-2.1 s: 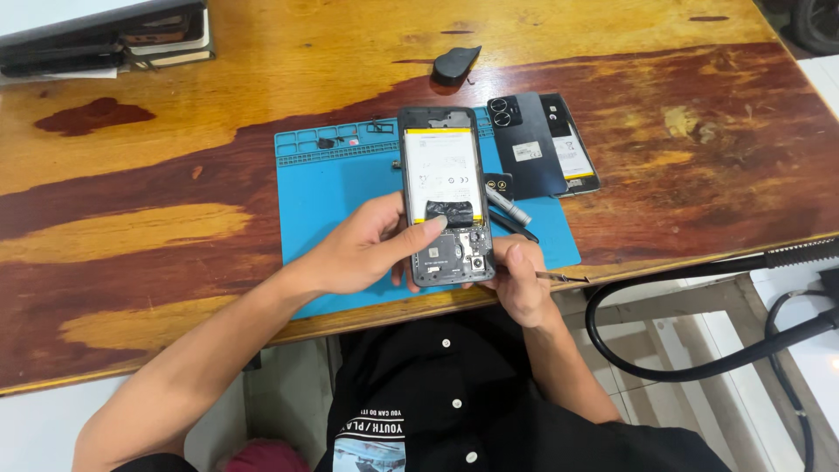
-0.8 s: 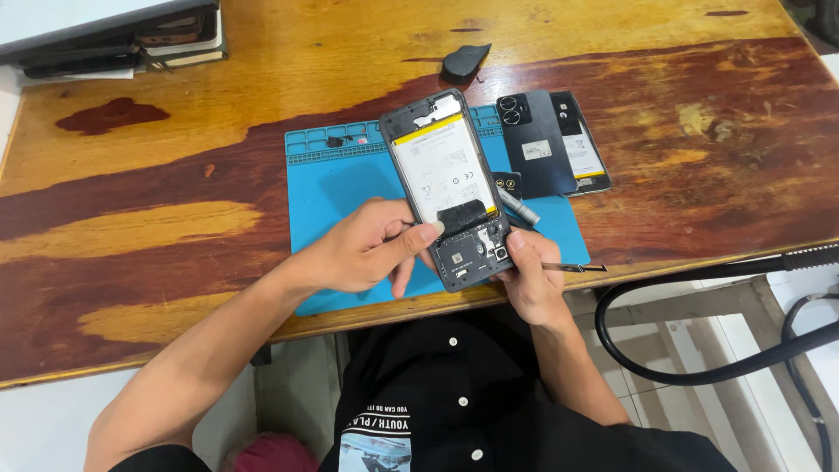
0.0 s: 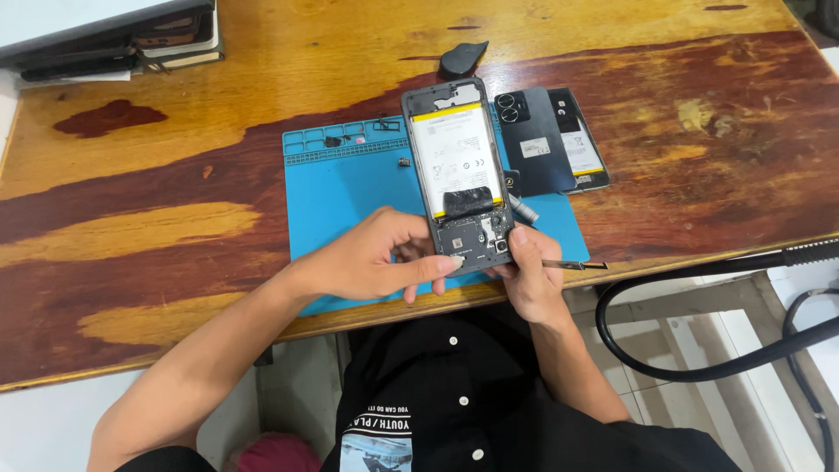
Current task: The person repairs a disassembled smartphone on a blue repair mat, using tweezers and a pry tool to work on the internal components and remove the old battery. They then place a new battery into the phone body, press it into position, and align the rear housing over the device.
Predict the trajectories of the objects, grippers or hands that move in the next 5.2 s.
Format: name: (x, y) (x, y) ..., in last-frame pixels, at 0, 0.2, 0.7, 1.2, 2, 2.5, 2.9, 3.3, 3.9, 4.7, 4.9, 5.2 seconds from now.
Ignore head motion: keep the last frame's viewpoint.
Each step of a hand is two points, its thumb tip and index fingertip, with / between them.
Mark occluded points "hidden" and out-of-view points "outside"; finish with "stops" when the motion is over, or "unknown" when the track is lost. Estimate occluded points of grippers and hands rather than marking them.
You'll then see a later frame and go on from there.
opened smartphone with exposed battery: (458, 177) (457, 172) (459, 173) (451, 183) (447, 193) (440, 202) (439, 202) (431, 222) (451, 204) (460, 190) (462, 191) (481, 195)
thin metal pry tool: (564, 265) (563, 261) (562, 265) (565, 268) (562, 273) (558, 273) (559, 273) (562, 274) (582, 242) (580, 224) (581, 224) (584, 234)
left hand: (450, 266)/(456, 269) (450, 270)/(453, 271) (427, 204)/(432, 233) (421, 209)/(437, 233) (397, 173)/(413, 210) (363, 142)/(397, 190) (362, 140)/(399, 188) (369, 138)/(389, 182) (378, 140)/(395, 182) (396, 170)/(411, 147) (404, 177)/(419, 155) (439, 235)/(428, 164)
right hand: (521, 231)/(488, 256) (518, 230)/(493, 260) (519, 231)/(491, 258) (517, 235)/(487, 258) (517, 240)/(495, 270) (513, 242)/(496, 274) (513, 242)/(496, 275) (514, 245)/(503, 278) (550, 217)/(512, 219) (555, 195)/(513, 232) (549, 196)/(511, 233) (547, 199)/(524, 225)

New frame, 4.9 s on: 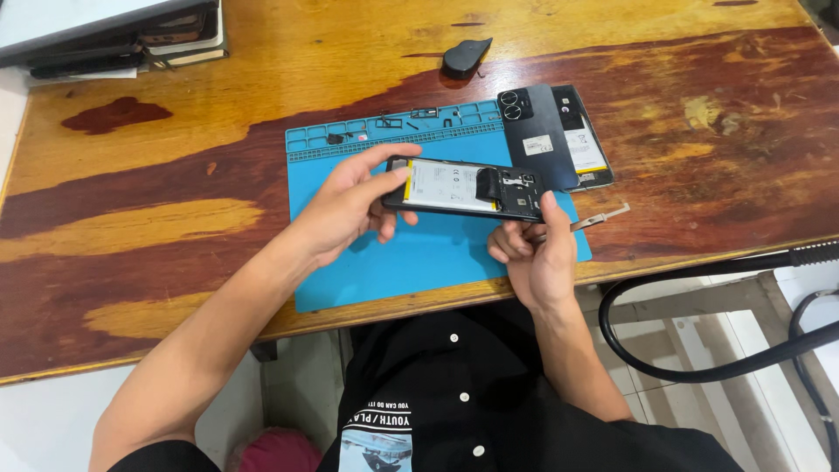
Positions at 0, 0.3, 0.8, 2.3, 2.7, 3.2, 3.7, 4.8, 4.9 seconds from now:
opened smartphone with exposed battery: (464, 189) (483, 193) (450, 219) (405, 230) (408, 230) (402, 232) (395, 236) stops
thin metal pry tool: (583, 223) (587, 233) (536, 245) (573, 237) (570, 238) (572, 238) (561, 236) (443, 116) (431, 126)
small camera module: hidden hidden (404, 159) (404, 159) (404, 159) (404, 159) (404, 159) (400, 141) (400, 141)
left hand: (406, 174)/(421, 153) (440, 233)/(430, 162) (446, 266)/(449, 169) (411, 271)/(409, 200) (399, 277)/(412, 208) (357, 278)/(362, 211) (408, 173)/(404, 144) (394, 139)/(401, 136) (394, 137)/(401, 134)
right hand: (552, 194)/(513, 232) (549, 198)/(526, 223) (497, 218)/(488, 235) (518, 205)/(512, 222) (515, 207)/(509, 224) (516, 209)/(510, 224) (502, 209)/(503, 220) (418, 116)/(428, 130) (406, 130)/(419, 144)

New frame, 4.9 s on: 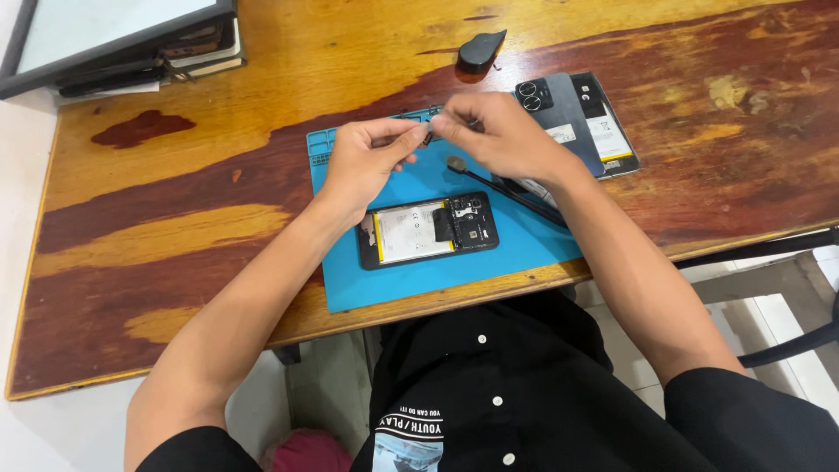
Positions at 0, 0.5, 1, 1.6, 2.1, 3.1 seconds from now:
thin metal pry tool: (459, 119) (452, 136) (447, 144) (445, 141) (443, 138) (438, 149)
small camera module: (429, 136) (431, 149) (436, 157) (433, 153) (425, 152) (430, 162)
left hand: (423, 133)/(428, 130) (420, 147)/(424, 143) (417, 173)/(418, 165) (420, 168)/(419, 148) (427, 166)/(417, 156) (415, 183)/(405, 170)
right hand: (435, 125)/(447, 138) (431, 143)/(443, 152) (435, 155)/(448, 156) (433, 149)/(443, 152) (430, 145)/(438, 150) (428, 161)/(441, 160)

